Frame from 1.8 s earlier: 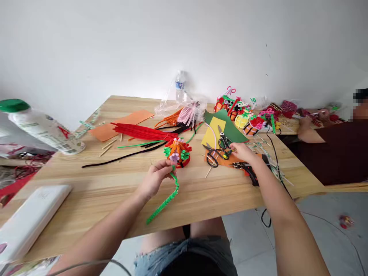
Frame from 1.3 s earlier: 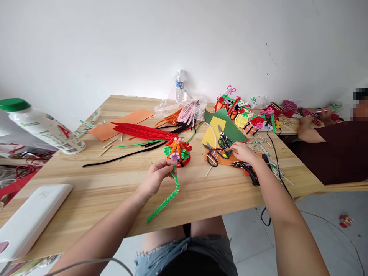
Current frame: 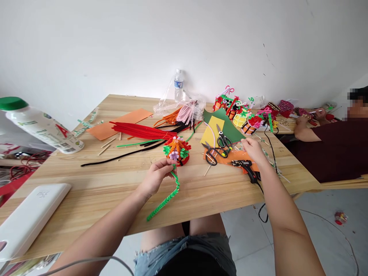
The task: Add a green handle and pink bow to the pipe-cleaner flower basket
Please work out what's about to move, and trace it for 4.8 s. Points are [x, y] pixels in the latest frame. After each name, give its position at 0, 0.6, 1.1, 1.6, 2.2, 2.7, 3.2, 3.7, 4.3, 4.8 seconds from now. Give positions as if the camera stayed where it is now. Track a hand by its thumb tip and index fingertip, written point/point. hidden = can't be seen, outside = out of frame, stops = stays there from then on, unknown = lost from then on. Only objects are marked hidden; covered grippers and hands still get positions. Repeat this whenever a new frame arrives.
right hand: [241, 140]/[244, 147] [234, 143]/[236, 149] [230, 148]/[231, 151] [229, 150]/[229, 152] [234, 146]/[231, 147] [238, 143]/[238, 145] [240, 148]/[243, 147] [247, 153]/[245, 154] [244, 156]/[247, 154] [240, 153]/[240, 151]

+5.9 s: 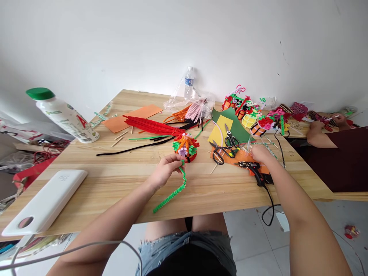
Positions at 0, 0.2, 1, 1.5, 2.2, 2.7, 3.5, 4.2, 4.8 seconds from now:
left hand: [184, 163]/[185, 161] [185, 163]/[186, 161] [186, 164]/[187, 162] [186, 164]/[187, 162] [186, 164]/[187, 162] [193, 169]/[193, 171] [190, 166]/[190, 172] [193, 169]/[192, 171] [194, 171]/[190, 174]
right hand: [253, 156]/[251, 156] [252, 155]/[253, 157] [253, 147]/[254, 148] [246, 146]/[249, 147] [238, 150]/[244, 150] [194, 176]/[191, 169] [194, 172]/[192, 165] [242, 150]/[240, 150] [189, 167]/[193, 171]

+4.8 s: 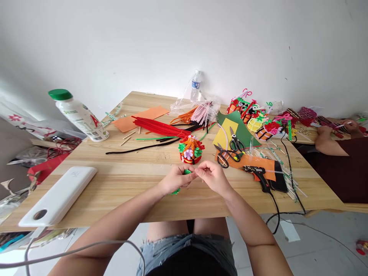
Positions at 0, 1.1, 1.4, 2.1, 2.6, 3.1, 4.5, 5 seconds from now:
twisted green pipe cleaner: [179, 188] [219, 138] [206, 134] [208, 134] [205, 132] [203, 134] stops
left hand: [200, 174]/[195, 176] [200, 144]/[198, 145] [198, 144]/[194, 149] [196, 142]/[193, 150] [189, 138]/[191, 136] [189, 138]/[194, 137] [189, 139]/[192, 139] [189, 139]/[192, 140]
right hand: [194, 169]/[198, 174] [210, 140]/[212, 144] [197, 137]/[198, 136] [199, 138]/[199, 135] [196, 135]/[197, 133] [196, 137]/[194, 134] [196, 138]/[198, 139] [195, 138]/[198, 140]

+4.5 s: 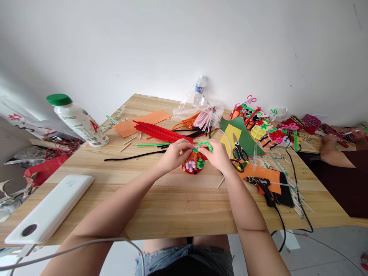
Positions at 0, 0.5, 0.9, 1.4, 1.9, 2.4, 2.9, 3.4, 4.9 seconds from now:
twisted green pipe cleaner: [208, 144] [206, 144] [207, 144] [209, 143] [210, 142] [214, 143] [211, 139] [209, 140] [215, 139]
left hand: [192, 150]/[195, 150] [192, 149]/[195, 150] [192, 149]/[196, 149] [193, 151]/[200, 148] [194, 152]/[200, 148] [191, 149]/[196, 144] [181, 139]/[184, 137] [194, 152]/[202, 147] [194, 157]/[203, 153]
right hand: [199, 148]/[201, 150] [197, 148]/[201, 150] [199, 147]/[202, 149] [201, 146]/[203, 149] [202, 146]/[203, 148] [213, 147]/[211, 143] [212, 142]/[209, 139] [210, 145]/[207, 141] [220, 147]/[216, 136]

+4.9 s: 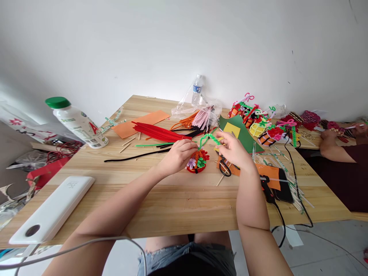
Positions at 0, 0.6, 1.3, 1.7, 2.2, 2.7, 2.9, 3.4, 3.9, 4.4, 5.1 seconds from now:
right hand: [218, 145]/[213, 134] [222, 137]/[219, 141] [217, 141]/[214, 145] [214, 138]/[213, 146] [215, 136]/[213, 143] [212, 141]/[211, 143] [210, 145]/[210, 148] [206, 147]/[205, 150] stops

